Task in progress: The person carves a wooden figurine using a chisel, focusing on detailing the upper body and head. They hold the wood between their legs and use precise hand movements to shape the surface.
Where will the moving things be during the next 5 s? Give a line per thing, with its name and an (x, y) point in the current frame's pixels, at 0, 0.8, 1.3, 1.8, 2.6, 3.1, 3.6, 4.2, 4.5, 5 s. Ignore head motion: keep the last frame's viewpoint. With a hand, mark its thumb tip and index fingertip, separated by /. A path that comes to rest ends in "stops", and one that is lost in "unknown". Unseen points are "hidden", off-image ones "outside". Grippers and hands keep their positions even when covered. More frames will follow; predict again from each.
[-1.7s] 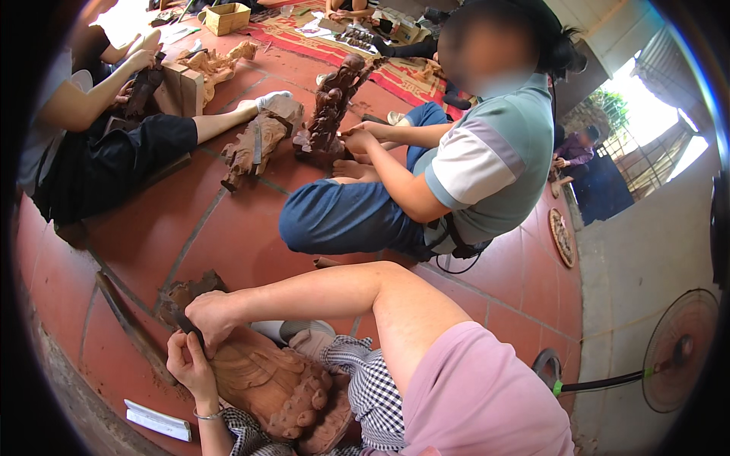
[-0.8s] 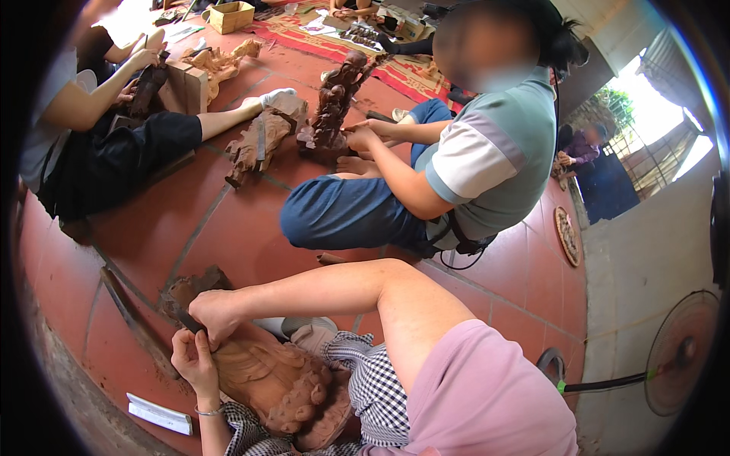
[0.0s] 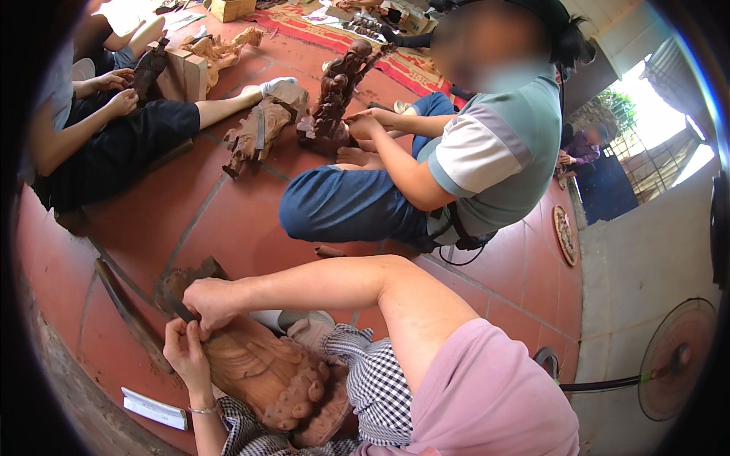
flat steel carving blade: (182, 311) (181, 297) (175, 283) (170, 300) (237, 252) (221, 291) (213, 272) (216, 287) (218, 292) (214, 268)
left hand: (191, 322)/(190, 326) (194, 315)/(192, 315) (193, 313)/(190, 315) (192, 323)/(190, 324) (214, 340)/(185, 322) (201, 339)/(181, 319) stops
right hand: (207, 337)/(203, 323) (207, 327)/(205, 311) (203, 323)/(200, 315) (203, 332)/(201, 319) (217, 288)/(220, 283) (230, 337)/(225, 318) (218, 322)/(221, 310) (216, 331)/(219, 317) (216, 333)/(219, 320) (211, 315)/(221, 305)

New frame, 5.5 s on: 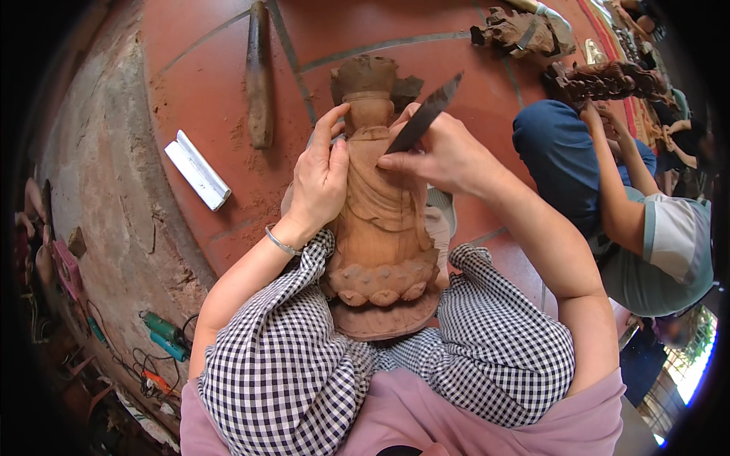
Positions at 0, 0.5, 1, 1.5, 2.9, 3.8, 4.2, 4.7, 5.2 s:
flat steel carving blade: (422, 119) (461, 117) (435, 140) (418, 116) (446, 104) (440, 118) (452, 106) (455, 114) (454, 120)
light brown wooden Buddha figurine: (380, 205) (388, 198) (347, 203) (386, 211) (371, 241) (359, 269) (359, 271) outside outside
left hand: (344, 140)/(345, 105) (345, 140)/(347, 104) (336, 140)/(337, 107) (329, 174)/(326, 173) (337, 171)/(333, 173) (336, 173)/(331, 175) (335, 171)/(330, 177) (295, 165)/(299, 166) outside
right hand: (389, 152)/(397, 136) (412, 141)/(410, 136) (396, 166)/(403, 155) (391, 148)/(399, 139) (405, 134)/(406, 132) (405, 146)/(405, 141) (412, 130)/(410, 135) (411, 138)/(405, 138) (414, 142)/(408, 140)

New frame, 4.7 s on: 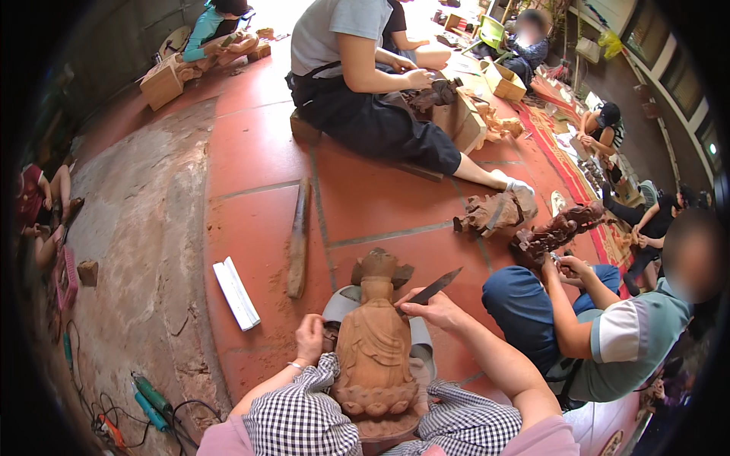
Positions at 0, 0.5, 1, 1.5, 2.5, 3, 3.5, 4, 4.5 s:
flat steel carving blade: (431, 291) (431, 294) (437, 294) (434, 303) (436, 340) (438, 312) (419, 283) (398, 277) (373, 274)
left hand: (316, 317)/(318, 318) (445, 428)/(466, 425) (448, 437)/(461, 431) (388, 286)/(394, 274) (354, 322)/(365, 328) (346, 317)/(349, 329) (405, 298)/(403, 291) (397, 300)/(389, 291) (382, 292)/(375, 281)
right hand: (401, 307)/(397, 307) (403, 309)/(399, 309) (409, 307)/(405, 309) (411, 313)/(404, 315) (406, 353)/(407, 359) (413, 331)/(414, 330) (401, 323)/(394, 311) (392, 323)/(381, 308) (382, 312)/(383, 306)

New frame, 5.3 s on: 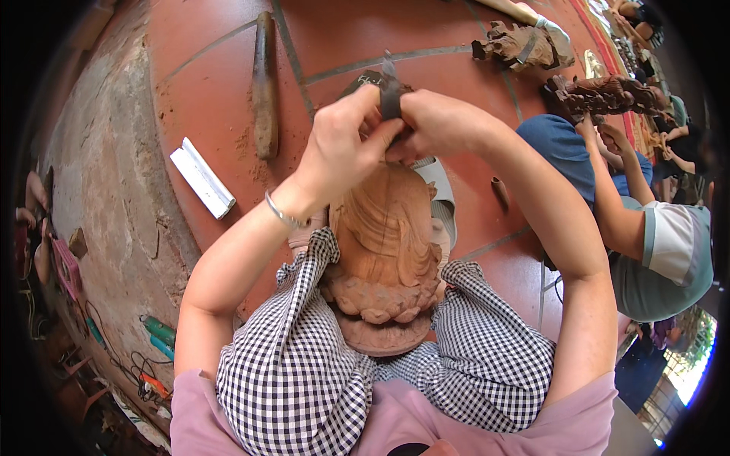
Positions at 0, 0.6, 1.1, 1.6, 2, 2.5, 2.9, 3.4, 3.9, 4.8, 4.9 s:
flat steel carving blade: (390, 97) (409, 104) (399, 111) (447, 103) (492, 149) (467, 144) (453, 141) (415, 144) (430, 117) (393, 134) (390, 124)
left hand: (396, 130)/(382, 119) (408, 138)/(400, 127) (398, 145)/(389, 135) (373, 151)/(378, 142) (370, 187)/(375, 150) (398, 221)/(383, 153) (398, 214)/(384, 151) (393, 207)/(380, 151) (394, 207)/(381, 150) (383, 209)/(372, 157) (382, 210)/(372, 157)
right hand: (399, 168)/(387, 150) (407, 171)/(396, 147) (397, 174)/(393, 154) (414, 141)/(418, 140) (441, 158)/(442, 160) (419, 173)/(421, 174) (411, 170)/(414, 171) (395, 167)/(399, 160) (401, 158)/(401, 155) (377, 168)/(383, 154) (378, 168)/(383, 155)

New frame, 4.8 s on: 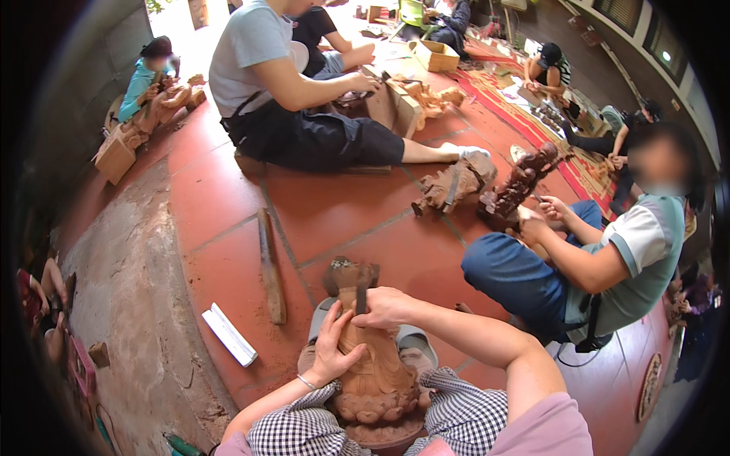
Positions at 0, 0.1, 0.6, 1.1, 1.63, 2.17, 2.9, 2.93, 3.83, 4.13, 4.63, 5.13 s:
flat steel carving blade: (362, 294) (358, 288) (365, 279) (370, 292) (420, 286) (404, 284) (380, 281) (378, 284) (391, 287) (402, 285) (432, 306) (413, 296)
left hand: (366, 346)/(351, 312) (365, 346)/(351, 312) (362, 347)/(349, 312) (361, 346)/(347, 309) (362, 340)/(345, 306) (353, 334)/(336, 307) (348, 336)/(338, 313) (347, 337)/(336, 314) (351, 333)/(341, 310) (349, 334)/(337, 312) (342, 304)/(332, 288) (338, 313)/(345, 312)
right hand: (355, 318)/(359, 309) (355, 318)/(359, 310) (357, 313)/(365, 303) (365, 321)/(371, 314) (389, 305)/(396, 306) (376, 314)/(381, 313) (365, 312)/(367, 308) (363, 315)/(365, 311) (375, 317)/(380, 317) (378, 314)/(383, 313) (394, 319)/(401, 320) (380, 327)/(386, 321)

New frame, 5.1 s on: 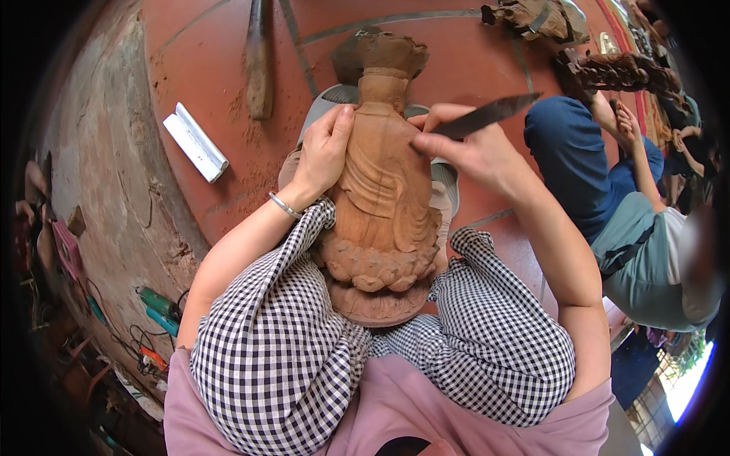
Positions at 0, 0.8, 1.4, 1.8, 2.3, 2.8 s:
flat steel carving blade: (479, 117) (449, 196) (452, 204) (449, 208) (446, 197) (461, 203)
left hand: (348, 109)/(356, 110) (352, 108)/(351, 126) (357, 109)/(359, 120) (358, 107)/(359, 120) (356, 107)/(355, 123) (355, 111)/(352, 130)
right hand: (415, 146)/(423, 139) (409, 177)/(411, 162) (418, 182)/(418, 179) (415, 182)/(415, 177) (417, 182)/(416, 176) (422, 187)/(420, 179)

